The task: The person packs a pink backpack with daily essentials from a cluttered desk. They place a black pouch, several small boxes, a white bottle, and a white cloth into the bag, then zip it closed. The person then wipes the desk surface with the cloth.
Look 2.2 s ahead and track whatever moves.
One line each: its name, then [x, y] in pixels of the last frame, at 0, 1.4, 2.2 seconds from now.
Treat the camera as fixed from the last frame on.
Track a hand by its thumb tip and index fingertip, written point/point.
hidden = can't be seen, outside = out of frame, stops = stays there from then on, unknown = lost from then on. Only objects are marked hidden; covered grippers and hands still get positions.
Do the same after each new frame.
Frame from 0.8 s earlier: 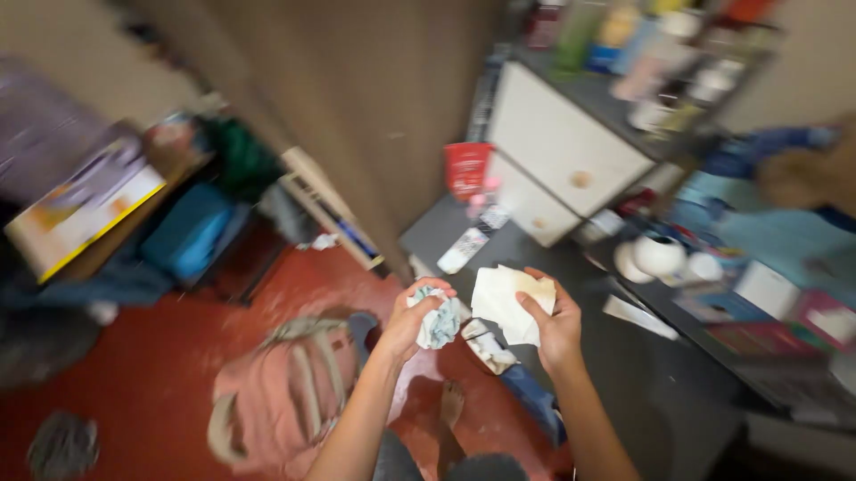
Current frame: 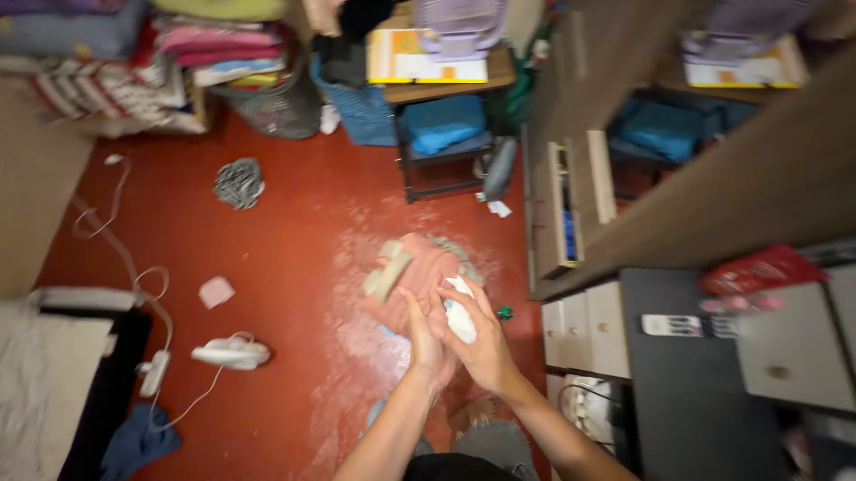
crumpled blue-and-white paper: hidden [375, 225] [424, 183]
white paper sheets: [460, 313] [389, 226] [429, 196]
left hand: [400, 294]/[442, 276] [387, 214]/[395, 214] [436, 182]/[429, 175]
right hand: [435, 328]/[440, 292] [380, 228]/[384, 190] [434, 193]/[437, 188]

